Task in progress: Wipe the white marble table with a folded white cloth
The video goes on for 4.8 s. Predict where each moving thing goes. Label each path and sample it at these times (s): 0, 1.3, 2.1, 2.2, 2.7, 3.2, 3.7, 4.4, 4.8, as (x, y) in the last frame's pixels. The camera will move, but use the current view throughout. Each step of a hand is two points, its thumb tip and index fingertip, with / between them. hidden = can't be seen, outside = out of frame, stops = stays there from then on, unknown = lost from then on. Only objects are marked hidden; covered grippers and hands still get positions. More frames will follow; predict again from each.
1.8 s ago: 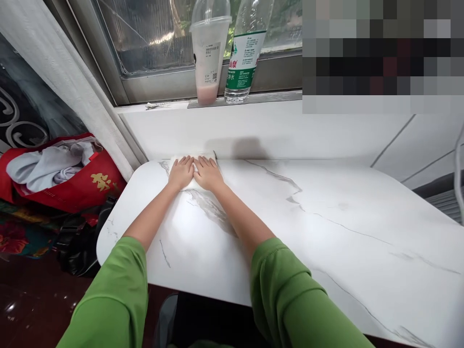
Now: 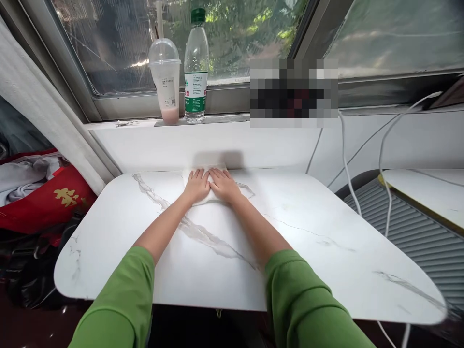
folded white cloth: (207, 186) (248, 207) (247, 185) (253, 198) (366, 289) (334, 235) (286, 176) (284, 211) (278, 266)
left hand: (207, 182)/(208, 172) (259, 203)/(251, 187) (254, 185)/(249, 173) (264, 196)/(257, 182) (403, 304)/(370, 257) (357, 240)/(336, 212) (298, 173)/(293, 164) (298, 212)/(294, 194) (292, 269)/(287, 239)
right hand: (212, 182)/(209, 171) (260, 203)/(249, 188) (256, 185)/(251, 173) (265, 196)/(258, 181) (400, 297)/(376, 259) (358, 236)/(332, 210) (299, 174)/(290, 163) (300, 211)/(292, 192) (294, 267)/(288, 232)

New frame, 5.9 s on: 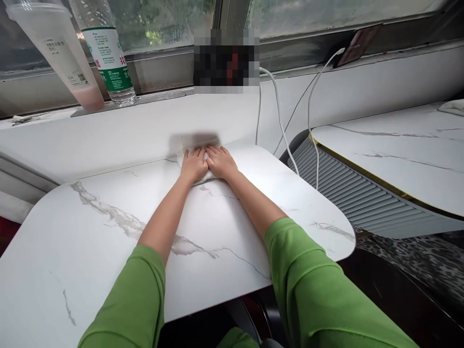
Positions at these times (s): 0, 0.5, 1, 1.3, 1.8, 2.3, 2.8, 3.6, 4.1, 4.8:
folded white cloth: (201, 162) (209, 219) (198, 251) (174, 193) (169, 171) (171, 203) (137, 273) (132, 181) (129, 194) (94, 274)
left hand: (204, 159)/(205, 150) (213, 217)/(213, 196) (200, 250)/(201, 222) (174, 194)/(177, 179) (167, 168)/(171, 159) (167, 203)/(172, 187) (137, 264)/(140, 237) (125, 178)/(133, 169) (124, 194)/(128, 181) (82, 277)/(93, 246)
right hand: (208, 158)/(205, 150) (219, 216)/(213, 194) (206, 246)/(201, 218) (179, 192)/(178, 177) (172, 165)/(170, 159) (180, 204)/(168, 189) (141, 270)/(137, 243) (131, 180)/(130, 170) (128, 195)/(127, 182) (79, 303)/(89, 259)

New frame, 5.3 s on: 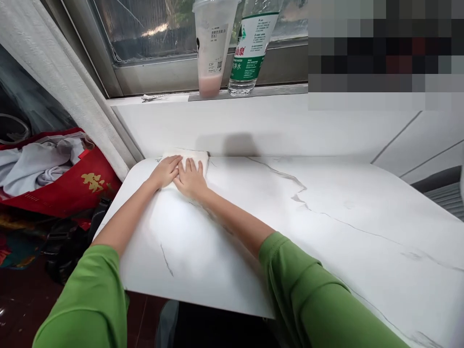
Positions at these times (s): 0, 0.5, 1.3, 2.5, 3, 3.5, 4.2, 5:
folded white cloth: (183, 168) (185, 169) (123, 247) (160, 168) (185, 224) (224, 212) (225, 164) (315, 257)
left hand: (178, 169)/(182, 159) (180, 168)/(183, 158) (116, 246)/(128, 224) (157, 162)/(162, 157) (186, 226)/(185, 206) (223, 215)/(225, 196) (222, 163)/(225, 156) (340, 263)/(328, 231)
right hand: (174, 177)/(180, 163) (177, 174)/(181, 161) (103, 273)/(119, 236) (158, 168)/(160, 158) (190, 233)/(183, 212) (229, 217)/(226, 194) (228, 165)/(224, 154) (338, 256)/(324, 219)

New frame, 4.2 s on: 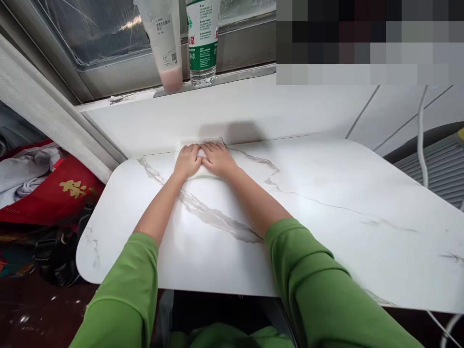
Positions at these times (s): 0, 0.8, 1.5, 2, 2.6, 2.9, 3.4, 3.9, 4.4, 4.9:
folded white cloth: (201, 158) (278, 236) (254, 152) (267, 174) (373, 234) (355, 181) (310, 146) (310, 164) (295, 255) (254, 166)
left hand: (198, 157)/(201, 149) (295, 238)/(289, 210) (263, 148)/(259, 138) (279, 175)/(276, 158) (441, 247)/(404, 207) (382, 182)/(372, 161) (331, 137)/(324, 130) (328, 163)/(321, 146) (311, 259)/(302, 222) (257, 167)/(257, 153)
right hand: (203, 157)/(199, 147) (297, 232)/(284, 199) (266, 144)/(254, 135) (286, 172)/(274, 157) (438, 237)/(392, 199) (387, 178)/(359, 158) (334, 136)/(316, 129) (332, 160)/(316, 145) (313, 256)/(298, 220) (260, 168)/(257, 153)

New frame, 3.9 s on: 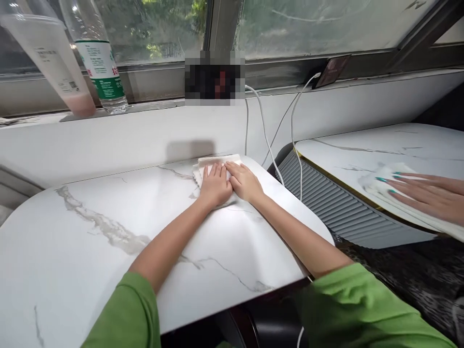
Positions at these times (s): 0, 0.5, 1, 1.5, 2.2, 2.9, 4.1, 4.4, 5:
folded white cloth: (220, 181) (205, 269) (179, 187) (177, 176) (165, 269) (144, 188) (113, 292) (110, 236) (115, 189)
left hand: (228, 180)/(224, 166) (214, 271)/(209, 236) (180, 188)/(181, 175) (175, 171)/(177, 161) (165, 264)/(169, 235) (140, 185)/(146, 175) (111, 284)/(122, 252) (105, 236)/(115, 217) (109, 187)/(115, 177)
right hand: (231, 177)/(222, 165) (217, 267)/(205, 235) (184, 188)/(182, 174) (180, 172)/(177, 162) (169, 266)/(164, 234) (146, 188)/(146, 175) (116, 292)/(116, 258) (110, 241)/(113, 218) (113, 188)/(114, 177)

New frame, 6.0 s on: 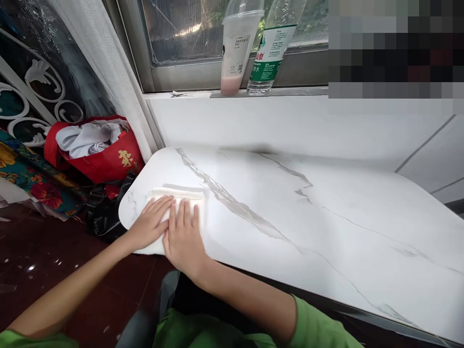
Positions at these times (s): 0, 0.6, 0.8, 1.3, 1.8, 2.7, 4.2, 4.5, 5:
folded white cloth: (173, 220) (182, 157) (185, 153) (194, 177) (240, 218) (254, 159) (319, 167) (318, 164) (304, 198)
left hand: (170, 218)/(178, 202) (179, 154)/(185, 150) (182, 150)/(188, 146) (190, 173)/(193, 165) (241, 209)/(244, 195) (256, 151)/(257, 145) (326, 161)/(321, 153) (326, 158)/(321, 149) (305, 199)/(302, 180)
right hand: (166, 231)/(171, 206) (178, 160)/(182, 150) (182, 154)/(185, 146) (193, 180)/(193, 167) (245, 222)/(239, 200) (259, 156)/(256, 146) (330, 166)/(324, 152) (332, 163)/(326, 149) (311, 200)/(308, 181)

